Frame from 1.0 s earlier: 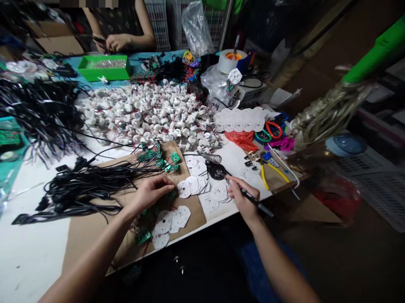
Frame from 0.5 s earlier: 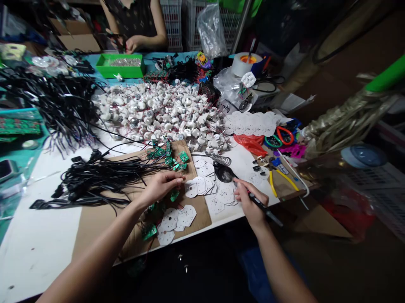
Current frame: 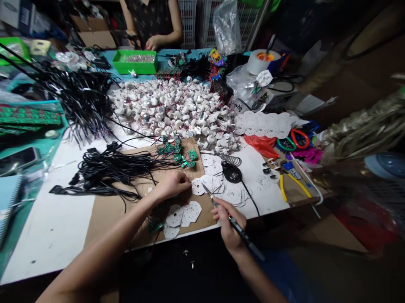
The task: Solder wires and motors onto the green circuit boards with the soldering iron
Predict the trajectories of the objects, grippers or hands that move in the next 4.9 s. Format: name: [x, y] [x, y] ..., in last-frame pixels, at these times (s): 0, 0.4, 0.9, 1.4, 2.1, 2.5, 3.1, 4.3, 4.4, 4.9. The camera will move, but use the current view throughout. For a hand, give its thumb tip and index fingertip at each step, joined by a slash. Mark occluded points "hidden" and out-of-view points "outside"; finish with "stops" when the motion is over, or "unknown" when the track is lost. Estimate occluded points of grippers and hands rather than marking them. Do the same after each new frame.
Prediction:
soldering iron: [234, 223] [225, 222] [221, 222] [223, 222] [223, 220] [228, 221] [223, 219] stops
left hand: [188, 183]/[186, 187] [185, 184]/[185, 188] [186, 184]/[185, 189] [186, 185]/[185, 189] [185, 187]/[186, 191] [188, 183]/[187, 186] [188, 182]/[188, 184] [187, 182]/[188, 185] [188, 181]/[187, 184] [166, 131]/[169, 132]
right hand: [222, 204]/[214, 198] [212, 204]/[204, 199] [208, 206]/[201, 200] [211, 205]/[204, 198] [210, 204]/[204, 200] [217, 204]/[209, 198] [210, 203]/[204, 197] [213, 207]/[207, 199] stops

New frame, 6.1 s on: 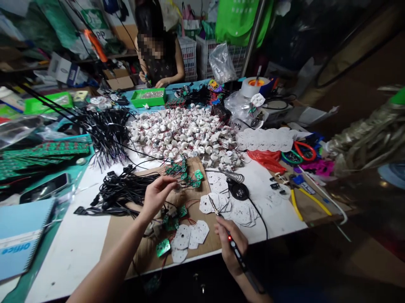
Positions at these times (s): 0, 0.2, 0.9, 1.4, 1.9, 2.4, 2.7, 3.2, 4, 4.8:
white LED plate: [206, 204] [206, 204] [206, 204] [206, 204] [206, 204] [206, 204] [206, 204] [206, 204] [206, 204] [204, 221]
small white motor: [177, 186] [173, 199] [165, 207] [160, 213] stops
left hand: [176, 182]/[176, 180] [181, 185]/[178, 174] [196, 194]/[195, 197] [196, 197]/[195, 201] [196, 198]/[194, 202] [196, 198]/[195, 202] [196, 198]/[195, 202] [197, 197]/[197, 201] [195, 198]/[196, 202] [195, 210]/[197, 213]

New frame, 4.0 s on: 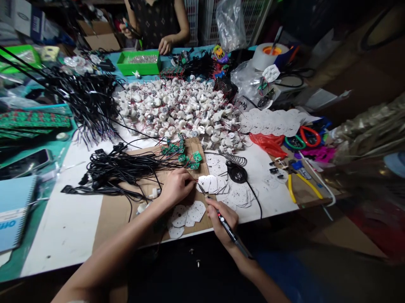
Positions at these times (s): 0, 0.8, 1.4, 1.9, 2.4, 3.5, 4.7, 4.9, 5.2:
soldering iron: [223, 220] [229, 223] [218, 201] [209, 200] [241, 223] [267, 204] [240, 219] [226, 214] [220, 211]
white LED plate: [203, 184] [202, 202] stops
white LED plate: hidden [210, 184] [209, 185] [198, 182] stops
green circuit board with wires: hidden hidden [193, 166] [193, 166] [186, 163] [186, 173] [185, 186] hidden hidden
left hand: [193, 180]/[193, 183] [192, 191]/[193, 195] [188, 185]/[187, 188] [177, 176]/[180, 173] [178, 165]/[177, 170] [183, 173]/[179, 171] [190, 175]/[187, 178] [187, 176]/[187, 179] [187, 177]/[187, 180]
right hand: [212, 206]/[205, 200] [218, 209]/[213, 200] [210, 191]/[209, 178] [201, 190]/[199, 176] [229, 209]/[227, 198] [254, 186]/[248, 182] [226, 202]/[219, 197] [215, 199]/[209, 194] [210, 198]/[205, 192]

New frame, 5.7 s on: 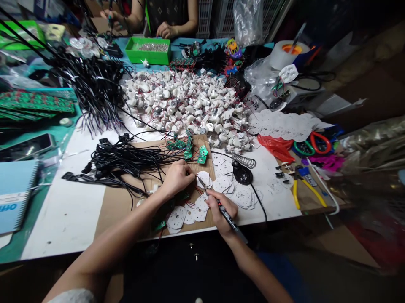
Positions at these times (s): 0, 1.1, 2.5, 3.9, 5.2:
soldering iron: [223, 210] [228, 211] [217, 207] [225, 216] [232, 215]
left hand: [191, 173]/[191, 176] [193, 173]/[192, 175] [196, 176]/[197, 178] [195, 177]/[195, 180] [206, 128]/[197, 125]
right hand: [211, 197]/[207, 191] [217, 196]/[213, 190] [209, 197]/[209, 184] [216, 202]/[211, 195] [222, 201]/[219, 194]

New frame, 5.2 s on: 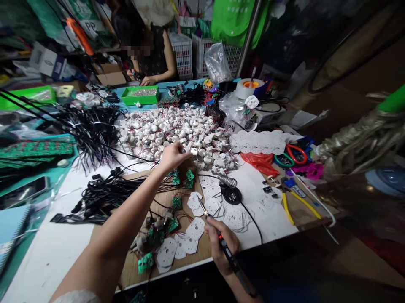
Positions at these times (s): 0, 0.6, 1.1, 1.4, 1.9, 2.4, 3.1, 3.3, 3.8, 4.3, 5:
soldering iron: [222, 242] [220, 239] [219, 238] [219, 239] [219, 239] [219, 239] [219, 238] [220, 240] [221, 240] [222, 240] [200, 215]
small white motor: [194, 151] [169, 191] [164, 194] [167, 202] [168, 203] [167, 202] [167, 202] [165, 199] [162, 189] [165, 189] hidden
left hand: [191, 154]/[183, 152] [175, 192]/[173, 187] [170, 194]/[170, 193] [169, 194]/[174, 193] [167, 200]/[165, 198] [155, 202]/[158, 201] [155, 197]/[155, 196] [151, 189]/[150, 186] [187, 195]/[188, 196] [187, 196]/[190, 197] [186, 202]/[185, 202]
right hand: [212, 226]/[207, 219] [210, 225]/[206, 218] [209, 224]/[205, 217] [209, 223]/[205, 216] [209, 224]/[205, 217] [208, 223]/[204, 217] [208, 224]/[204, 217] [209, 225]/[205, 218] [210, 224]/[205, 216] [209, 224]/[205, 217] [194, 203]/[190, 193]

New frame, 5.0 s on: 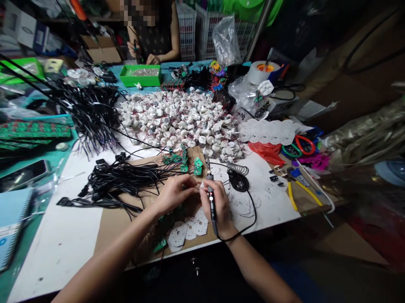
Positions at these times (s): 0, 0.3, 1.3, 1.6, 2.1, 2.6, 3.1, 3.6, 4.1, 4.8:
soldering iron: [211, 200] [211, 200] [225, 224] [225, 224] [226, 225] [225, 223] [222, 223] [224, 224] [223, 227] [228, 225]
left hand: [196, 188]/[194, 188] [198, 189]/[198, 190] [195, 183]/[196, 186] [195, 183]/[196, 186] [194, 184]/[196, 187] [194, 184]/[196, 187] [194, 184]/[196, 187] [194, 184]/[196, 187] [194, 184]/[195, 187] [196, 203]/[197, 206]
right hand: [204, 189]/[201, 180] [205, 188]/[201, 181] [216, 214]/[211, 206] [215, 212]/[210, 204] [215, 211]/[210, 204] [213, 209]/[209, 203] [212, 211]/[206, 206] [213, 211]/[207, 206] [213, 214]/[207, 207] [218, 211]/[214, 204]

